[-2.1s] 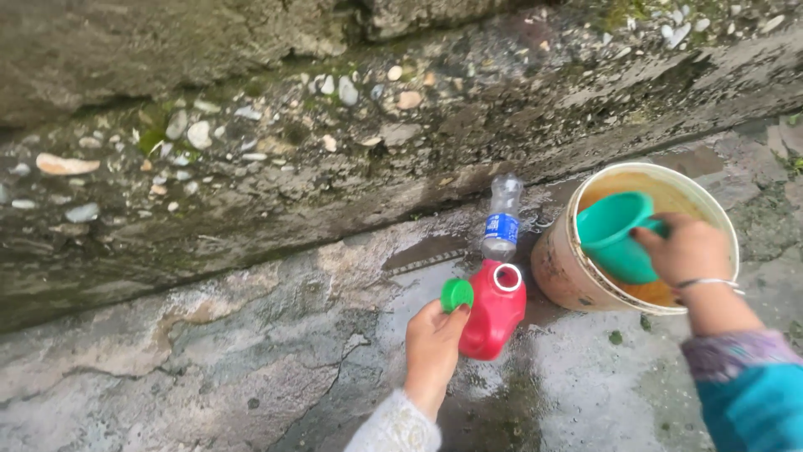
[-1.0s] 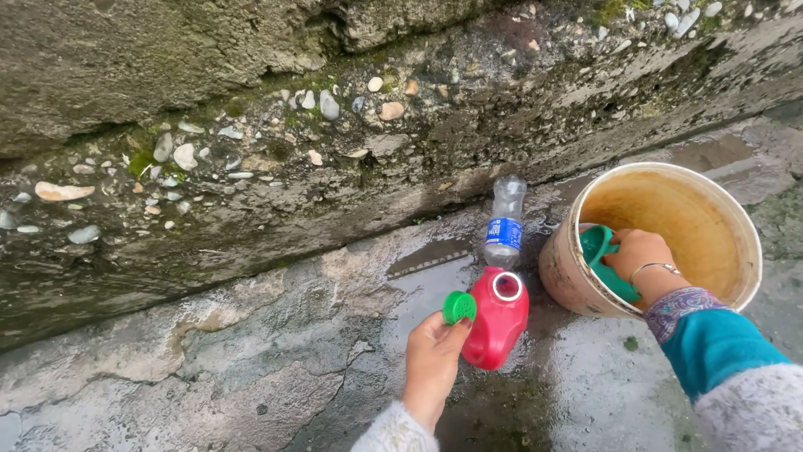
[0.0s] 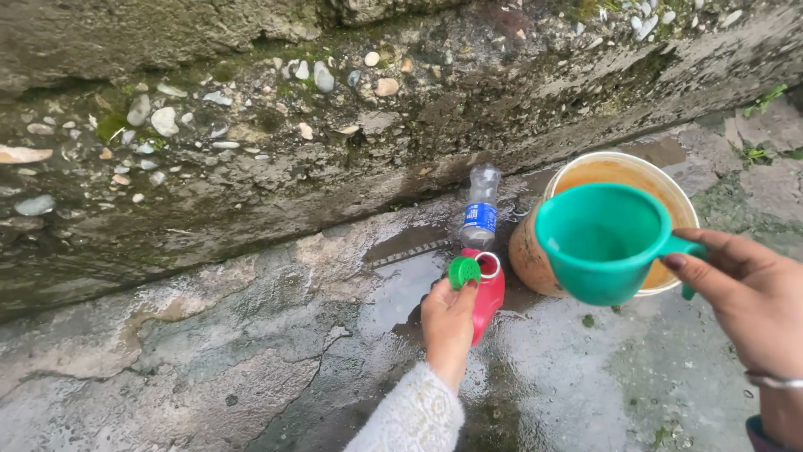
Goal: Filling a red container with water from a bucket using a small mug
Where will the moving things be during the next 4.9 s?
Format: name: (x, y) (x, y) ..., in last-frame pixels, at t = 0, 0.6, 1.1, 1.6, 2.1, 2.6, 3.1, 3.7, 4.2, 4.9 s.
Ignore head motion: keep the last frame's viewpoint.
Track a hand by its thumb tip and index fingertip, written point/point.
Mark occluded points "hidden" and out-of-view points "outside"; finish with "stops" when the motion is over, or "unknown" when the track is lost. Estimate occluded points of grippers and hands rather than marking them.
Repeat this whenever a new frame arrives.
teal plastic mug: (604, 242) (542, 282) (540, 291) stops
right hand: (671, 263)/(678, 233) (588, 298)/(589, 272) (578, 297)/(583, 273) (577, 296)/(583, 270) (576, 295)/(584, 270) (575, 293)/(582, 270) stops

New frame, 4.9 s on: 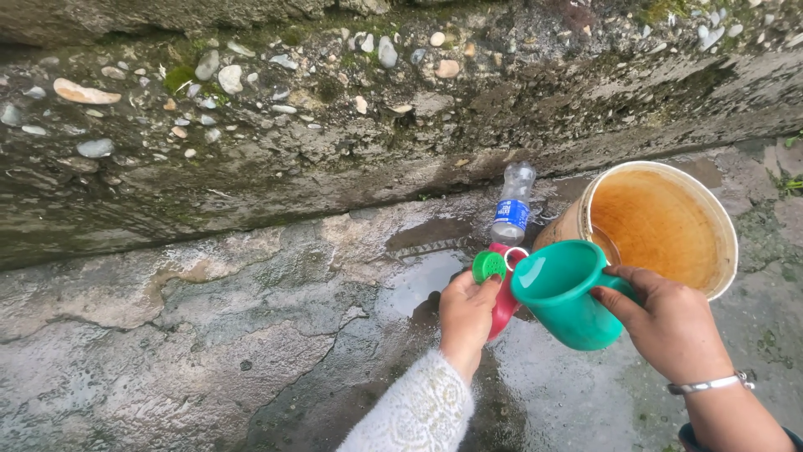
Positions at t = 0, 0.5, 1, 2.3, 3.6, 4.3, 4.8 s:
right hand: (600, 294)/(608, 273) (598, 292)/(607, 270) (599, 291)/(606, 268) (596, 286)/(606, 266) (591, 278)/(600, 257) (586, 274)/(596, 254) (582, 270)/(594, 249)

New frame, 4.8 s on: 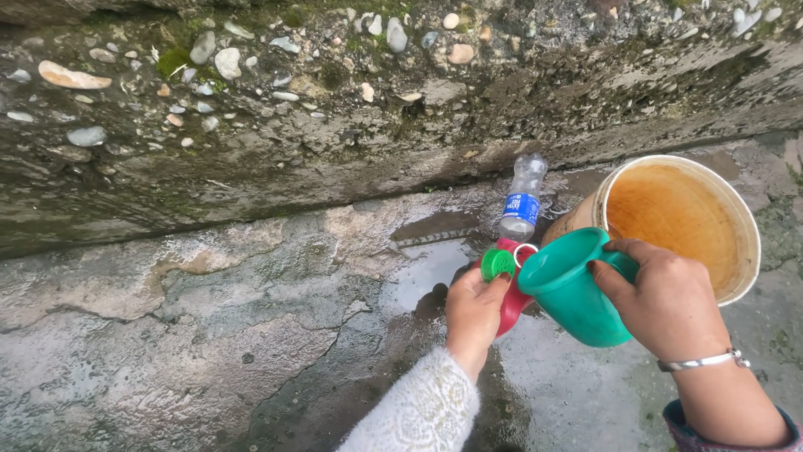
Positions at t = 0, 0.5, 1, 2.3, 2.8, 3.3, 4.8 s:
teal plastic mug: (576, 286) (574, 284) (572, 283) (569, 280) (676, 212) (617, 231) (597, 243)
green perforated cap: (498, 265) (496, 265) (493, 263) (490, 263) (485, 264) (457, 270) (477, 275)
left hand: (507, 275)/(512, 266) (507, 276)/(510, 266) (503, 273)/(508, 265) (500, 272)/(505, 267) (496, 275)/(502, 267) (467, 281)/(472, 275) (485, 285)/(492, 281)
right hand: (597, 270)/(610, 248) (592, 265)/(609, 241) (588, 258)/(604, 235) (580, 254)/(597, 232) (745, 208)/(759, 194) (630, 239)/(634, 220) (607, 248)/(604, 229)

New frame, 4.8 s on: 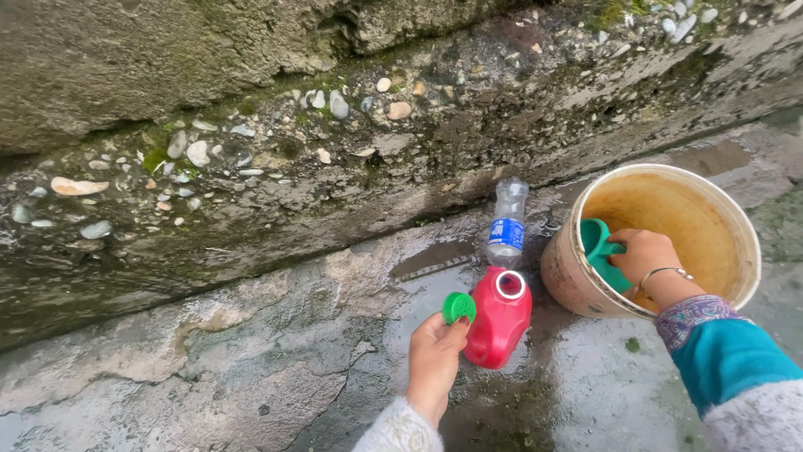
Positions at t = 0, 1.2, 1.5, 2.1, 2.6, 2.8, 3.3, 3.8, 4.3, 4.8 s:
teal plastic mug: (602, 255) (577, 305) (570, 310) (569, 310) (567, 309) stops
green perforated cap: (459, 309) (478, 301) stops
left hand: (468, 319)/(476, 314) (485, 311)/(490, 299) stops
right hand: (613, 259)/(608, 239) (634, 317)/(636, 283) (617, 315)/(616, 282) (609, 311)/(612, 280) (604, 309)/(607, 278) (604, 307)/(604, 275) (601, 306)/(603, 276) (598, 305)/(602, 274) (594, 303)/(601, 271) (588, 299)/(594, 270)

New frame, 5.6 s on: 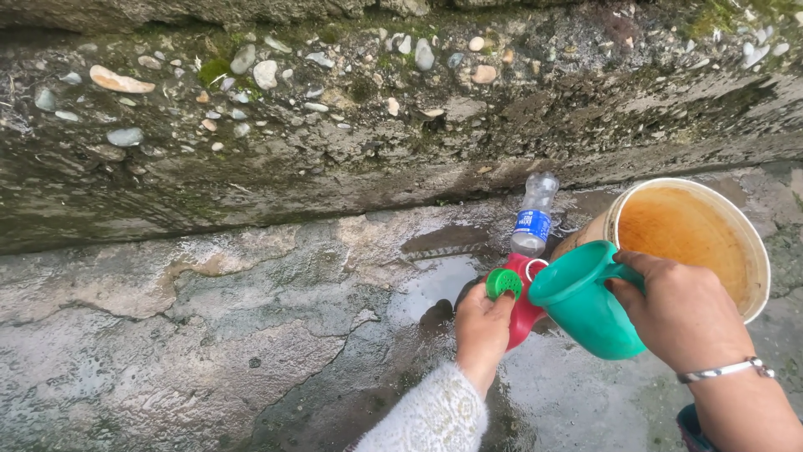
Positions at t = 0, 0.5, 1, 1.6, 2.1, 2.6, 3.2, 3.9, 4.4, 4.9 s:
teal plastic mug: (587, 299) (583, 296) (581, 295) (585, 294) (707, 225) (617, 262) (610, 266) (606, 265) (665, 248) (645, 275)
green perforated cap: (503, 285) (504, 284) (502, 283) (503, 284) (534, 296) (532, 305) (538, 313) (541, 310) (532, 295) (516, 286)
left hand: (510, 292)/(513, 282) (510, 292)/(513, 281) (509, 292)/(511, 280) (511, 293)/(513, 280) (544, 306)/(546, 298) (543, 316)/(545, 308) (543, 325)/(548, 318) (548, 325)/(553, 318) (539, 305)/(543, 297) (522, 299)/(527, 285)
right hand: (614, 286)/(620, 263) (607, 279)/(612, 261) (603, 275)/(607, 252) (610, 278)/(611, 249) (762, 250)/(789, 225) (634, 262)/(633, 248) (638, 258)/(622, 247) (622, 267)/(623, 250) (719, 270)/(730, 255) (726, 300)/(741, 269)

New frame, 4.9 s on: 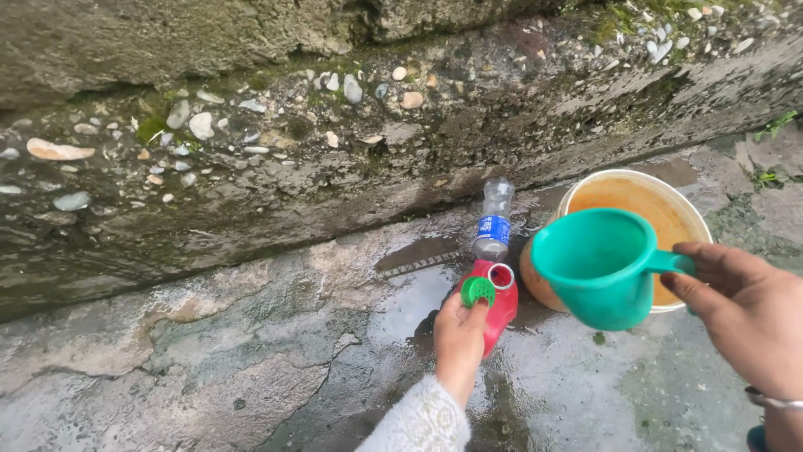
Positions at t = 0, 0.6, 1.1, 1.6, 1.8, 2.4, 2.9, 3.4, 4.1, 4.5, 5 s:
teal plastic mug: (596, 266) (552, 293) stops
right hand: (669, 281)/(678, 249) (593, 298)/(597, 269) (585, 297)/(586, 268) (582, 296)/(583, 268) (582, 294)/(584, 265) (579, 291)/(580, 265) (579, 291)/(580, 264) (578, 288)/(580, 262) (575, 287)/(574, 261) (572, 283)/(570, 260) (568, 280)/(569, 257)

